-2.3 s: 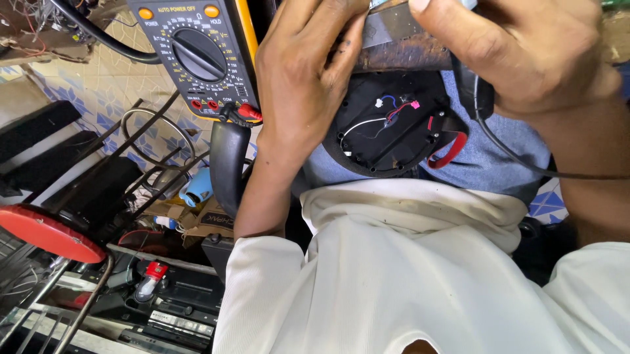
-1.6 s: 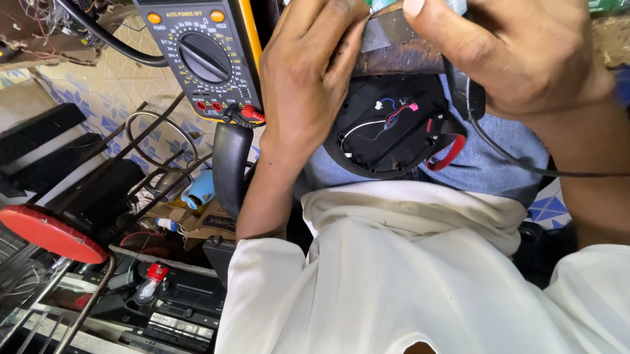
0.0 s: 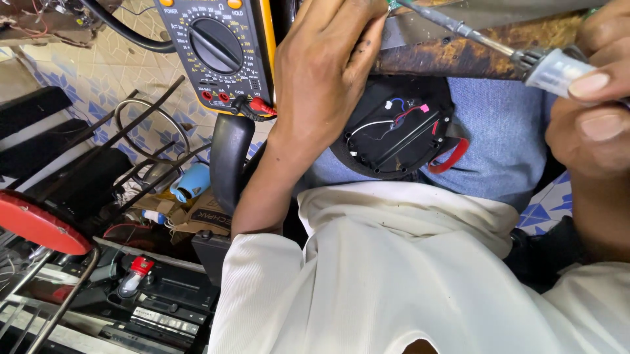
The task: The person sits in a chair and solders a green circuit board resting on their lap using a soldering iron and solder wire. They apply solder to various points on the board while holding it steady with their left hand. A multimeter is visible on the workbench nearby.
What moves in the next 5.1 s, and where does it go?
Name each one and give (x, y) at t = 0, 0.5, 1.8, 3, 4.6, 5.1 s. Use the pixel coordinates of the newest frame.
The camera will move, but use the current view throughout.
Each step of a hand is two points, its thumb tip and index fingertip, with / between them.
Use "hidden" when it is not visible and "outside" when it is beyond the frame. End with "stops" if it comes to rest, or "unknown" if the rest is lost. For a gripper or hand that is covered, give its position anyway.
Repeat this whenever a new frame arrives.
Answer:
soldering iron: (553, 72) (544, 71) (546, 61) (566, 61) (480, 32) (467, 23)
green circuit board: (396, 3) (403, 2) (404, 2) outside outside outside
right hand: (597, 103)/(592, 92) (586, 104)/(569, 89) (605, 83)/(563, 61) (614, 77)/(614, 77) (478, 24)/(434, 9) (471, 22)/(428, 8)

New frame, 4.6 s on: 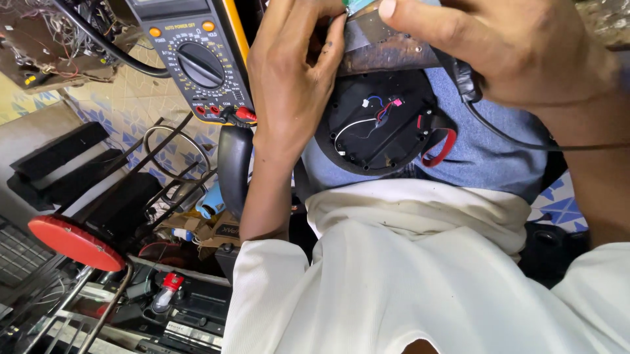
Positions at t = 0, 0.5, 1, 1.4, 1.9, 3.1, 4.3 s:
soldering iron: (438, 25) (423, 18) (415, 16) (422, 27) (425, 14) stops
right hand: (436, 17)/(390, 9) (428, 17)/(384, 10) (416, 40)/(395, 29) (430, 61)/(405, 47) (434, 52)/(409, 35) (433, 52)/(411, 36) (425, 42)/(411, 32)

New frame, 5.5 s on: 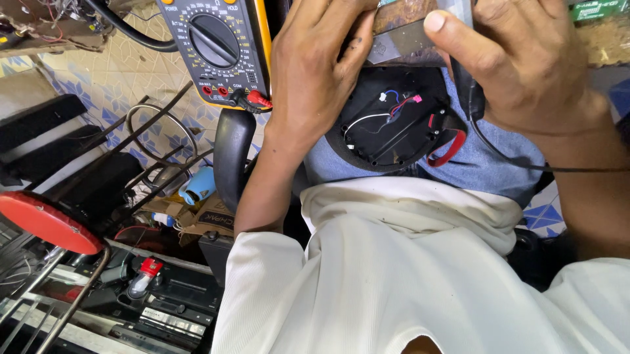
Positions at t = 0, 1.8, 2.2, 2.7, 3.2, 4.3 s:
soldering iron: (457, 14) hidden (598, 50) (537, 77) (524, 80) (553, 82)
left hand: (366, 13)/(370, 10) (364, 13)/(370, 14) (362, 19)/(359, 26) (366, 15)/(367, 10) (364, 17)/(369, 12) (366, 12)/(373, 4)
right hand: (442, 44)/(439, 24) outside/(528, 29) outside/(590, 63) (566, 112)/(566, 92) (545, 114)/(549, 87) (584, 118)/(580, 94)

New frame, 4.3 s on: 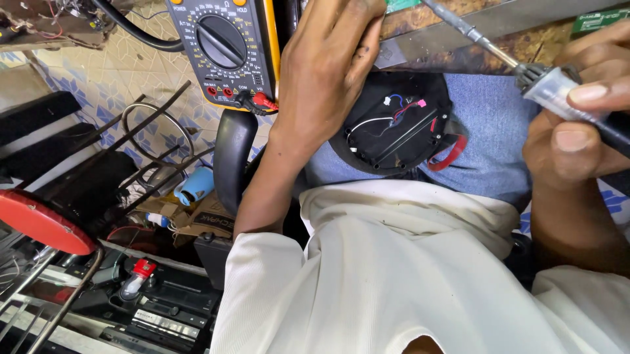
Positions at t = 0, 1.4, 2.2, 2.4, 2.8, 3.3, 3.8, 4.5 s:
soldering iron: (553, 90) (513, 92) (518, 91) (516, 89) (516, 87) (513, 86) (507, 95) (514, 92)
left hand: (373, 18)/(380, 11) (373, 20)/(378, 18) (371, 18)/(374, 23) (370, 20)/(374, 23) (369, 20)/(375, 21) (369, 22)/(374, 24) (371, 23)/(376, 21) (374, 23)/(378, 20)
right hand: (583, 126)/(579, 103) (524, 130)/(535, 111) (538, 131)/(545, 112) (539, 130)/(545, 100) (538, 126)/(546, 95) (536, 127)/(542, 98) (517, 130)/(520, 104) (515, 133)/(510, 110)

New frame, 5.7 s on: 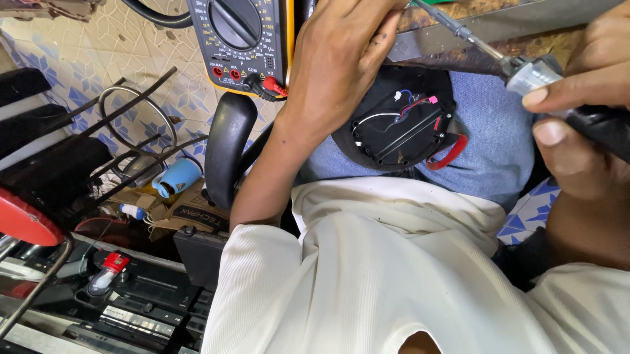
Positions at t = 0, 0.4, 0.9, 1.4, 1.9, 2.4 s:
soldering iron: (534, 80) (532, 80) (539, 79) (534, 78) (536, 69) (558, 55)
right hand: (538, 123)/(527, 101) (538, 123)/(525, 100) (553, 116)/(543, 96) (544, 119)/(536, 94) (552, 105)/(542, 81) (600, 83)/(581, 60)

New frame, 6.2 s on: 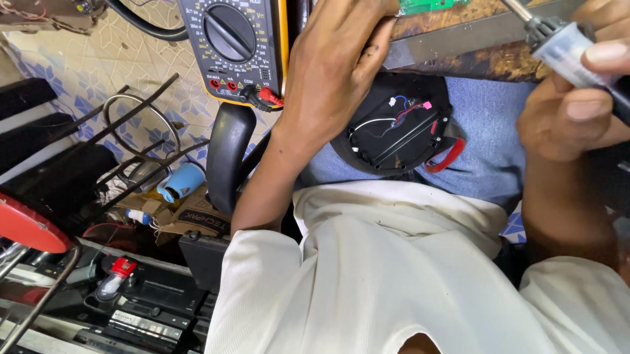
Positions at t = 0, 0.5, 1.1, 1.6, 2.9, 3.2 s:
soldering iron: (571, 54) (571, 42) (570, 37) (570, 36) (566, 39) (565, 43)
green circuit board: (430, 5) outside outside outside (396, 1) (396, 3)
left hand: (387, 18)/(393, 16) (389, 11)/(395, 3) (391, 9)/(394, 8) (394, 8)/(394, 8) (400, 74)/(390, 21) (405, 76)/(393, 23)
right hand: (598, 85)/(586, 81) (602, 76)/(585, 57) (598, 73)/(582, 48) (601, 72)/(591, 44) (595, 68)/(578, 57) (597, 72)/(576, 62)

